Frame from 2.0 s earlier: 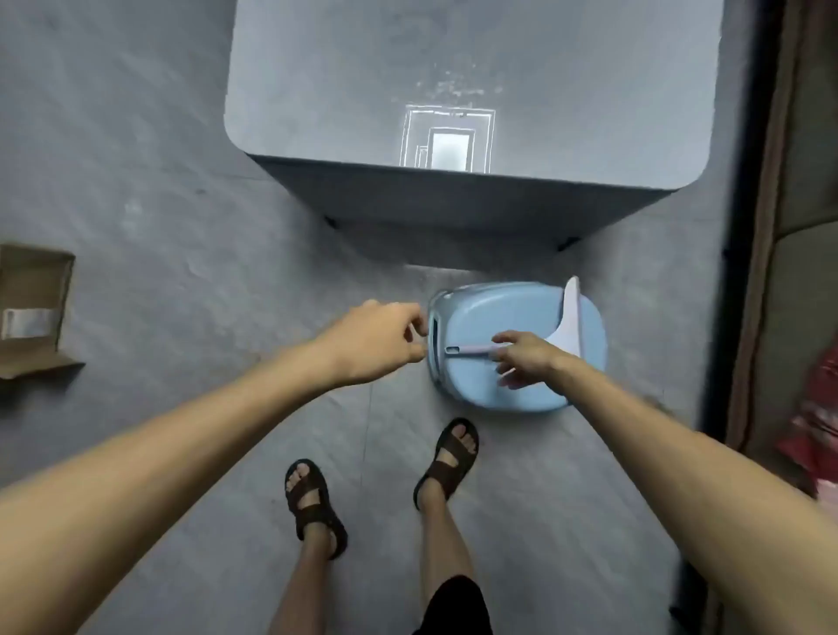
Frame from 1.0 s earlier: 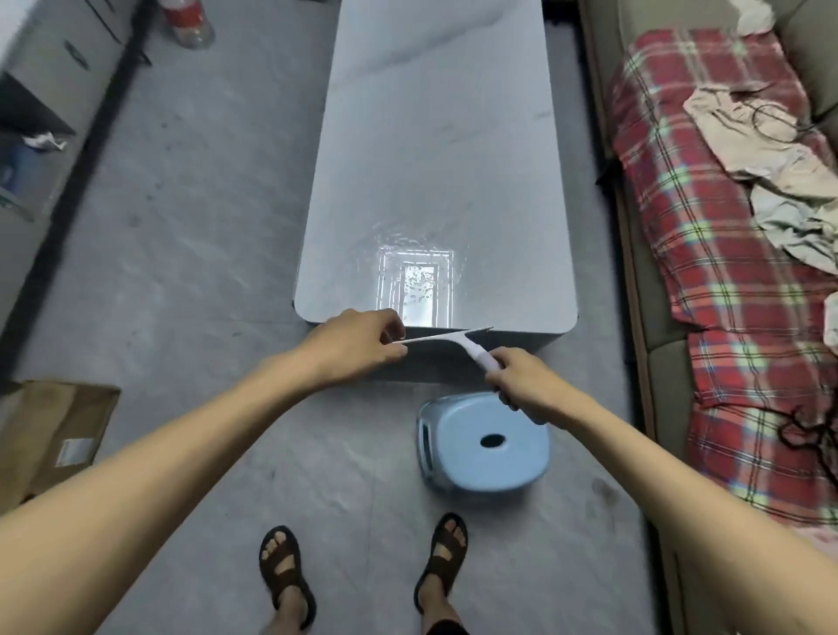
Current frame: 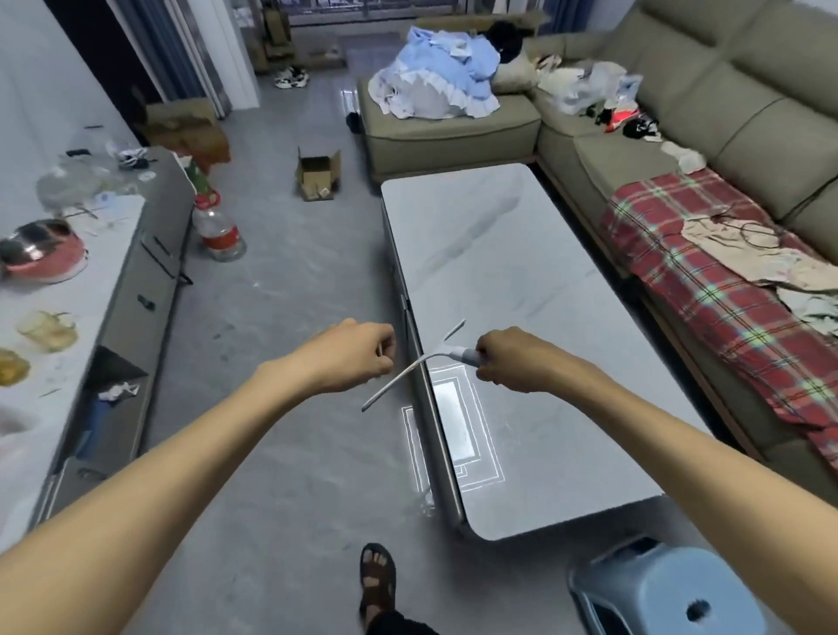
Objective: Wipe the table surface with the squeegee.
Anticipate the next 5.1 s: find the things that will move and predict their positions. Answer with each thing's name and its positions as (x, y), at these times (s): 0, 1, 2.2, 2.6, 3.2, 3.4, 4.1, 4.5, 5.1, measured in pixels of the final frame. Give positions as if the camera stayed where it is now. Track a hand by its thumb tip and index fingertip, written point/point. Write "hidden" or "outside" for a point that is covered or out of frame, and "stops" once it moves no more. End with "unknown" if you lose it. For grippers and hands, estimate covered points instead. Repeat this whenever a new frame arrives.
white squeegee: (441, 352) (438, 137) (525, 156) (510, 165) (530, 171) (513, 177) (503, 160) (485, 176) (453, 162)
left hand: (381, 364)/(382, 366) (386, 116)/(384, 113) (464, 174)/(471, 170) (461, 178)/(470, 177) (459, 176)/(469, 178) (458, 176)/(468, 177) (444, 176)/(451, 175) (444, 172)/(449, 172) (432, 167)/(441, 168)
right hand: (482, 367)/(492, 374) (443, 136)/(447, 146) (520, 157)/(520, 158) (505, 168)/(510, 165) (523, 171)/(525, 173) (504, 178)/(510, 178) (494, 165)/(500, 163) (485, 178)/(488, 175) (461, 170)/(460, 165)

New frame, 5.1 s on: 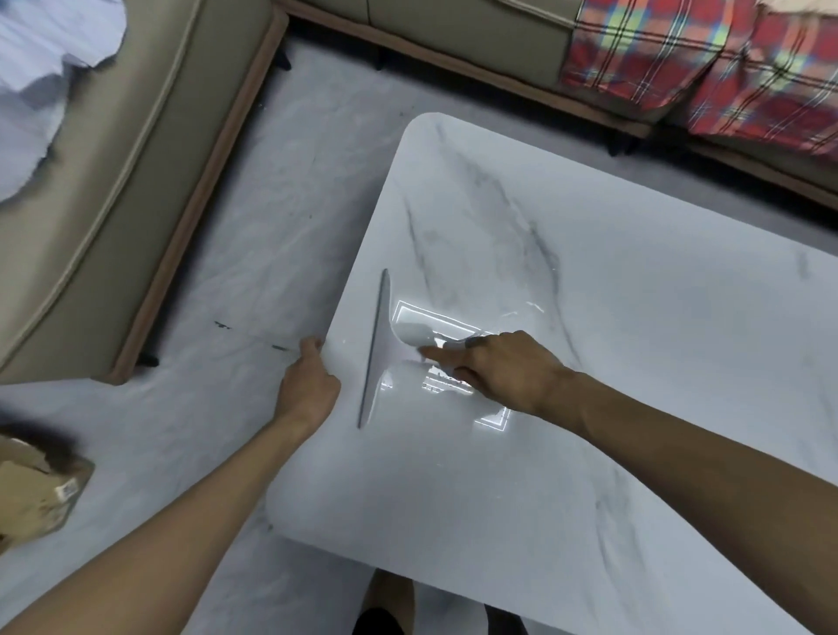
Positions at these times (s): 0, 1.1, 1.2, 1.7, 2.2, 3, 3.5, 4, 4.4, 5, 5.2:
white squeegee: (395, 350) (470, 379) (522, 391) (322, 531) (472, 487) (435, 511) (346, 540) (549, 518) (459, 572) (610, 553) (623, 517)
left hand: (319, 377)/(322, 340) (334, 434)/(330, 394) (343, 440)/(334, 407) (273, 515)/(266, 492) (297, 512)/(302, 494) (290, 539)/(288, 512) (304, 539)/(307, 517) (364, 534)/(367, 518) (362, 539)/(373, 511) (419, 551)/(423, 523) (424, 539)/(425, 520)
right hand: (460, 364)/(427, 346) (536, 397)/(507, 374) (594, 417)/(564, 389) (377, 524)/(345, 507) (530, 508)/(498, 479) (503, 523)/(470, 498) (405, 534)/(375, 521) (631, 541)/(595, 504) (524, 574)/(488, 555) (687, 566)/(646, 536) (701, 534)/(661, 499)

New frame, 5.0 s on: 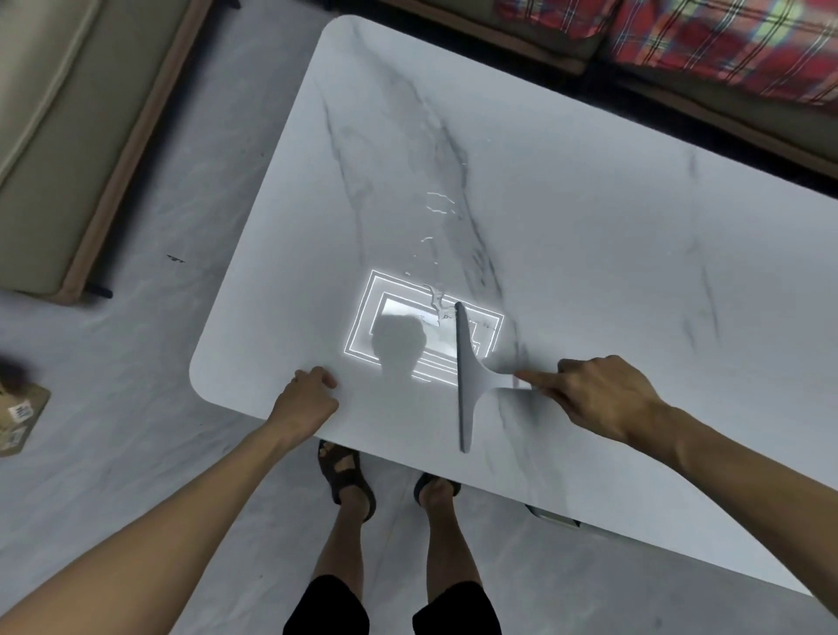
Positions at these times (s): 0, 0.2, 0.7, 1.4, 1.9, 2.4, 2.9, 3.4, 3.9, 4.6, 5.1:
white squeegee: (483, 380) (488, 340) (472, 87) (497, 146) (529, 90) (560, 89) (463, 161) (584, 234) (577, 219) (430, 139) (518, 287)
left hand: (325, 401)/(333, 383) (327, 384)/(329, 370) (350, 246)/(341, 220) (369, 221)/(361, 197) (367, 220)/(361, 203) (354, 266)/(361, 253) (361, 272)/(363, 258) (387, 335)/(387, 318) (399, 321)/(383, 300) (383, 334)/(388, 319) (372, 345)/(382, 328)
right hand: (543, 382)/(513, 363) (548, 343)/(521, 324) (495, 127)/(497, 104) (534, 192)/(519, 158) (538, 137)/(542, 113) (559, 124)/(559, 119) (502, 210)/(485, 174) (637, 260)/(611, 230) (616, 263)/(600, 231) (462, 193)/(448, 158) (580, 324)/(548, 288)

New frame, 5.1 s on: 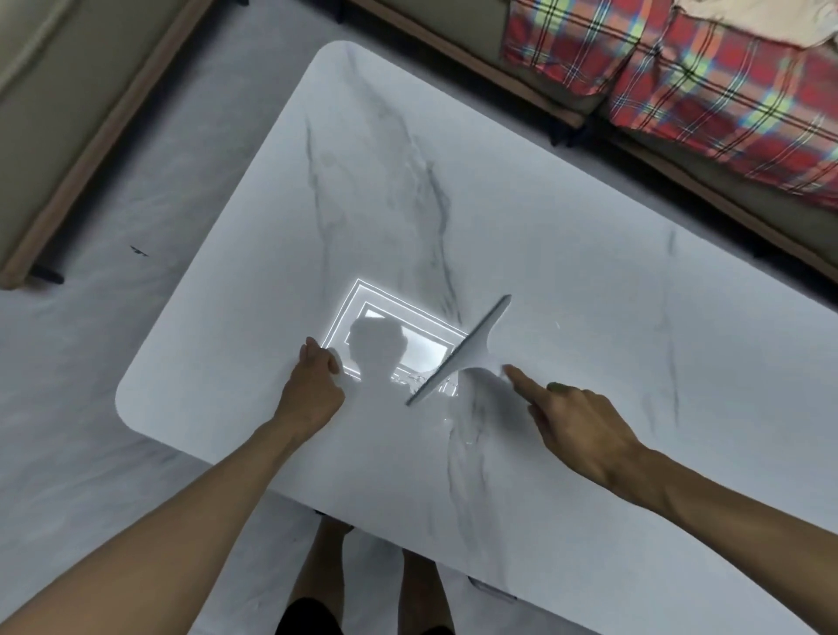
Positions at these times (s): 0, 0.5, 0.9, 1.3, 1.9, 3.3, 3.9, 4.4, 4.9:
white squeegee: (478, 355) (417, 368) (542, 390) (450, 368) (557, 407) (394, 559) (554, 560) (400, 535) (542, 487)
left hand: (320, 391)/(333, 375) (320, 423)/(331, 408) (333, 428)/(343, 418) (359, 458)/(367, 442) (350, 463)/(351, 441) (346, 538)/(355, 520) (400, 553)/(406, 524) (351, 520)/(348, 504) (421, 522)/(424, 500)
right hand: (535, 404)/(507, 361) (498, 406)/(453, 368) (601, 425)/(571, 390) (505, 386)/(477, 362) (606, 457)/(583, 420) (451, 573)/(429, 537) (621, 588)/(590, 552) (453, 519)/(428, 501) (614, 513)/(591, 487)

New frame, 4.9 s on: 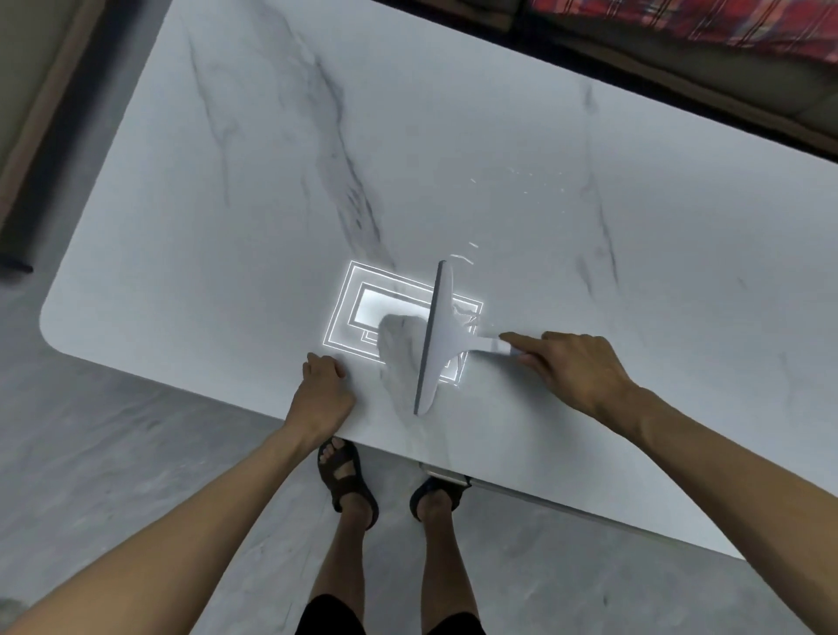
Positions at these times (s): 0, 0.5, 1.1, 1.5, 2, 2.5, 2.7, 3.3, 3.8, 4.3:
white squeegee: (453, 340) (577, 314) (548, 38) (511, 65) (584, 55) (574, 162) (579, 95) (492, 156) (601, 75) (580, 201)
left hand: (341, 395)/(344, 377) (396, 357)/(393, 348) (403, 229)/(405, 218) (407, 234)/(410, 218) (406, 233)/(409, 220) (406, 233)/(411, 222) (403, 237)/(410, 223) (395, 239)/(405, 229) (407, 293)/(418, 276) (426, 289)/(420, 266)
right hand: (524, 350)/(505, 334) (651, 346)/(626, 329) (567, 82)/(563, 78) (541, 112)/(534, 91) (609, 74)/(606, 78) (594, 204)/(589, 188) (596, 125)/(595, 127) (539, 203)/(525, 171) (620, 94)/(615, 105) (616, 245)/(603, 217)

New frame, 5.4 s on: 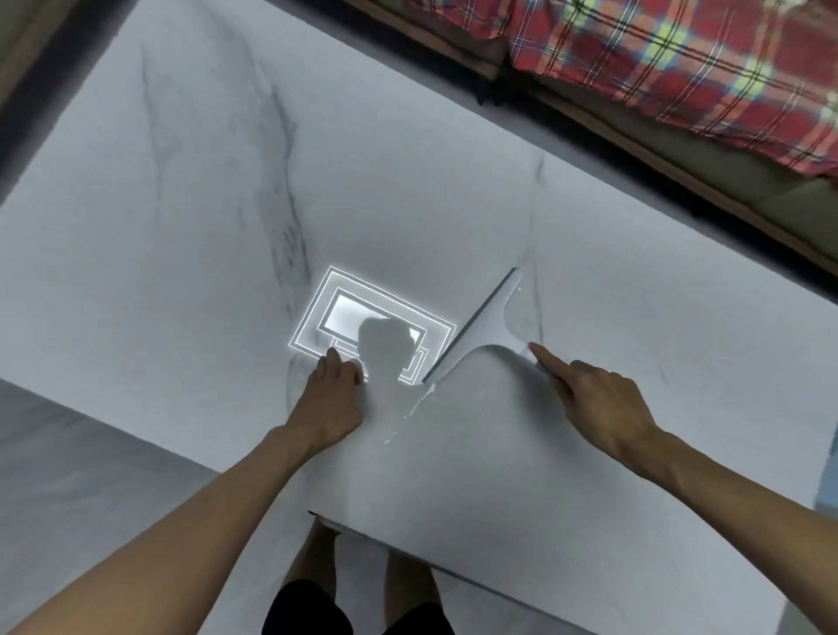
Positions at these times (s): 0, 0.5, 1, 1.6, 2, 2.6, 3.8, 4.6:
white squeegee: (492, 329) (574, 167) (577, 268) (465, 127) (554, 247) (626, 210) (595, 345) (300, 531)
left hand: (348, 408)/(357, 384) (399, 351)/(398, 338) (433, 340)/(430, 322) (398, 286)/(390, 301) (439, 294)/(429, 307) (461, 302)/(449, 297) (399, 382)/(392, 384) (274, 491)/(270, 481)
right hand: (562, 374)/(538, 342) (591, 196)/(586, 195) (607, 306)/(600, 287) (486, 175)/(482, 151) (622, 300)/(604, 269) (640, 268)/(642, 250) (624, 388)/(614, 369) (369, 532)/(338, 507)

